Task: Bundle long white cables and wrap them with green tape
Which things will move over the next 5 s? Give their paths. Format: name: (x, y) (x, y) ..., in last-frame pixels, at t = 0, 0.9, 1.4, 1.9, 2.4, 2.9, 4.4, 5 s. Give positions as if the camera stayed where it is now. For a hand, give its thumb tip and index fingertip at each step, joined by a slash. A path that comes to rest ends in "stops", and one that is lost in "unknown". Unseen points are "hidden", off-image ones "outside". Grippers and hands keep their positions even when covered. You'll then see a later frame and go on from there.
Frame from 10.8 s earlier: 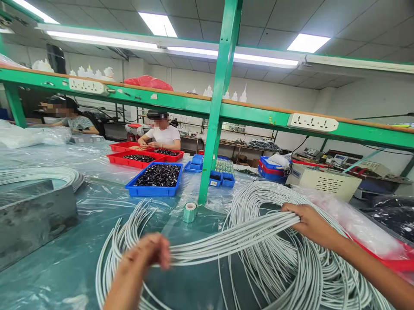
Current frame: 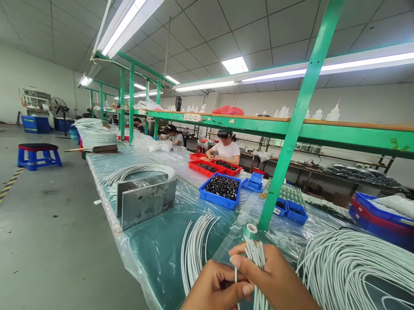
bunch of long white cables: (258, 274) (331, 216) (335, 232) (326, 236) (313, 236) (313, 237) (299, 241) (295, 247)
left hand: (255, 284)/(257, 309) (365, 188)/(352, 196) (350, 205)/(362, 218) (323, 197)/(350, 215) (318, 203)/(333, 204) (327, 206)/(339, 208) (319, 216)/(323, 231) (335, 220)/(308, 225)
right hand: (235, 254)/(234, 261) (324, 140)/(316, 156) (365, 190)/(345, 184) (339, 188)/(335, 177) (340, 181)/(365, 135) (339, 184)/(323, 166) (315, 198)/(310, 189) (307, 197)/(293, 170)

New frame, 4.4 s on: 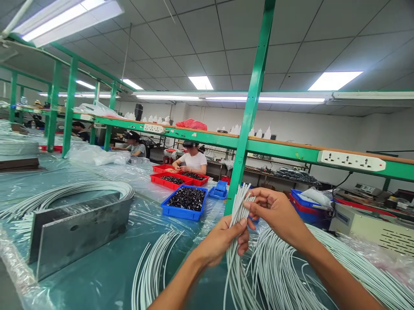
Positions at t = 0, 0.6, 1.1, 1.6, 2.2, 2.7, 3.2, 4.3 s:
bunch of long white cables: (235, 241) (231, 246) (228, 249) (227, 249) (229, 248) (227, 248) (225, 253) (232, 265)
left hand: (248, 218)/(253, 229) (255, 218)/(242, 227) (258, 227)/(244, 225) (247, 233)/(242, 224) (253, 225)/(249, 223) (247, 230)/(241, 225) (249, 233)/(239, 226) (248, 229)/(252, 215)
right hand: (243, 204)/(244, 197) (239, 204)/(231, 183) (240, 203)/(231, 195) (238, 212)/(232, 211) (241, 206)/(235, 188) (240, 211)/(239, 184) (237, 219)/(225, 200) (248, 227)/(237, 222)

